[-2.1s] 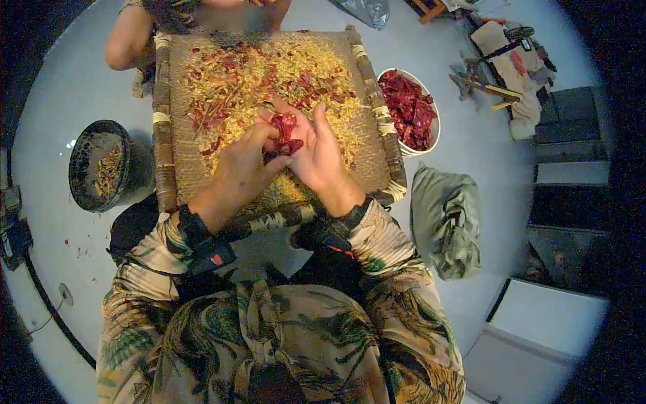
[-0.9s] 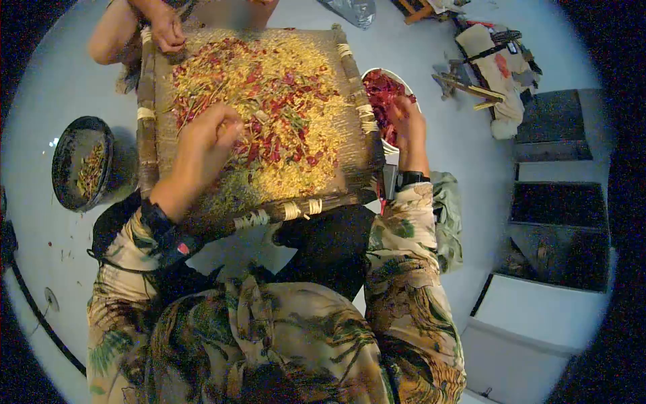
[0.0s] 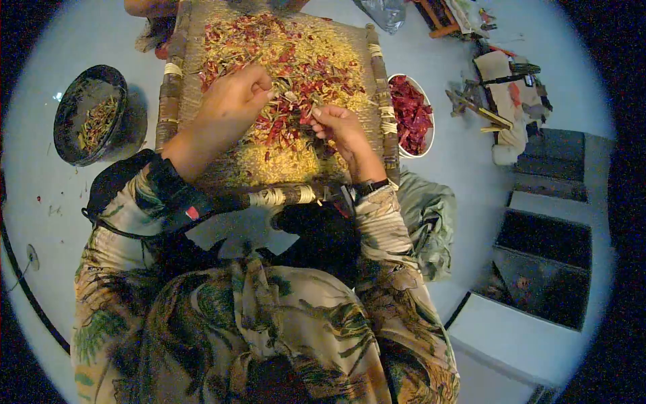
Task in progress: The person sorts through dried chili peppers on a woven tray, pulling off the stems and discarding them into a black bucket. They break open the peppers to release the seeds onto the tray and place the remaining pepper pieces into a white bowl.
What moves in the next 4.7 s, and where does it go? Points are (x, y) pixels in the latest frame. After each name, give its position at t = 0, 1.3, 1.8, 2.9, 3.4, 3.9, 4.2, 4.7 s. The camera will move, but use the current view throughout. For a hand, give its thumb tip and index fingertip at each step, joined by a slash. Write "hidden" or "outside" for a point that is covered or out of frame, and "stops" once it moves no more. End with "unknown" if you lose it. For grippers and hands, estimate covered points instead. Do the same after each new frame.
bunch of red chili skins: (306, 116) (272, 102) (260, 88) (253, 90) (250, 87) (245, 100) (256, 120) hidden
small red chili piece: hidden hidden hidden hidden hidden (310, 138) (298, 121) (287, 128)
left hand: (272, 94)/(264, 89) (274, 108)/(273, 100) (255, 82)/(260, 78) (252, 82)/(257, 79) (251, 81)/(258, 75) (255, 78)/(265, 82) (270, 101)/(273, 107) (290, 121)/(286, 119)
right hand: (315, 111)/(313, 117) (313, 126)/(314, 126) (282, 138)/(271, 128) (281, 176)/(267, 170) (329, 133)/(332, 127) (310, 147)/(309, 132) (300, 129)/(303, 129) (292, 131)/(294, 135)

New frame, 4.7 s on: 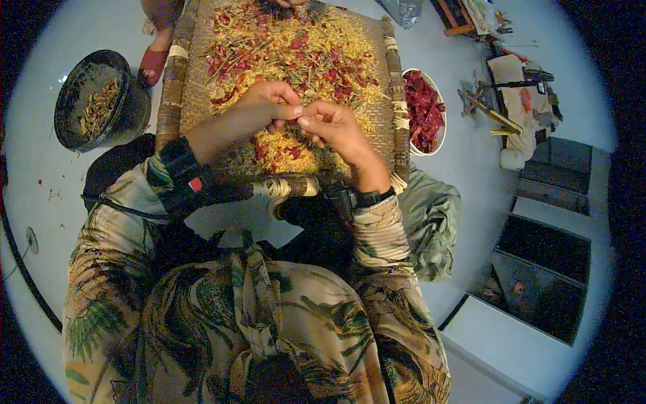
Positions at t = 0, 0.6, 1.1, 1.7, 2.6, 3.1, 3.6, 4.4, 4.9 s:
small red chili piece: (297, 117) (300, 115) (287, 102) hidden hidden hidden hidden hidden hidden
left hand: (301, 110)/(296, 107) (295, 114)/(292, 115) (290, 89)/(287, 95) (264, 70)/(257, 73) (255, 149)/(252, 144) (245, 146)/(251, 142) (245, 124)/(245, 122) (294, 100)/(283, 125) (285, 97)/(278, 111)
right hand: (302, 121)/(303, 125) (312, 120)/(312, 125) (329, 110)/(321, 113) (313, 108)/(314, 112) (305, 94)/(301, 91) (303, 125)/(300, 123) (268, 160)/(259, 154) (291, 116)/(290, 122) (298, 145)/(302, 138)

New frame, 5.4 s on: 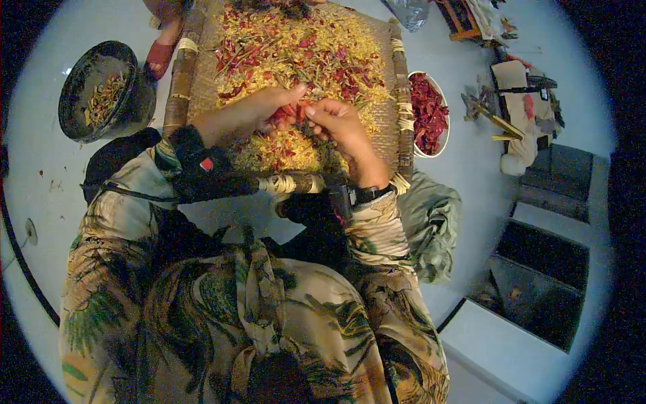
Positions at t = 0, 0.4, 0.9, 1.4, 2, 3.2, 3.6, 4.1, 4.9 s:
bunch of red chili skins: (288, 111) (319, 110) (349, 111) (446, 121) hidden hidden hidden hidden hidden
dark dried chili piece: hidden hidden hidden hidden (350, 132) (330, 100) (319, 104) (315, 99) hidden
left hand: (304, 88)/(293, 117) (313, 93)/(309, 99) (350, 105)/(356, 96) (316, 89)/(312, 88) (316, 100)/(310, 102) (299, 98)/(296, 99) (314, 110)/(314, 107) (307, 97)/(308, 96) (294, 85)/(292, 85)
right hand: (308, 110)/(307, 117) (320, 100)/(296, 107) (369, 98)/(357, 94) (456, 131)/(450, 114) (352, 133)/(353, 127) (337, 111)/(338, 86) (323, 115)/(327, 86) (332, 106)/(327, 94) (350, 93)/(348, 93)

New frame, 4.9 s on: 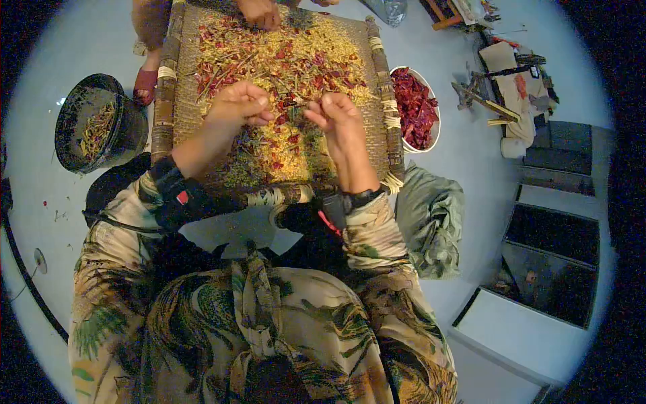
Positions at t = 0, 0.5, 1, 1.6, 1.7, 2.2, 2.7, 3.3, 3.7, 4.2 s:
red chili piece with stem: hidden (288, 115) (288, 107) (281, 111) (280, 109) (278, 111) (277, 106) (279, 115) (281, 118) (273, 102)
left hand: (265, 100)/(264, 100) (249, 130)/(246, 126) (258, 123)/(254, 122) (275, 109)/(275, 115) (272, 107)/(273, 116) (275, 103)/(268, 109) (272, 115)/(264, 117) (272, 125)/(265, 120) (270, 121)/(267, 118) (265, 106)/(259, 107)
right hand: (323, 99)/(322, 99) (287, 120)/(289, 112) (297, 102)/(295, 110) (288, 105)/(286, 117) (288, 105)/(286, 119) (282, 110)/(282, 119) (283, 108)/(283, 116) (283, 111)/(284, 117) (291, 107)/(292, 112) (333, 96)/(329, 96)

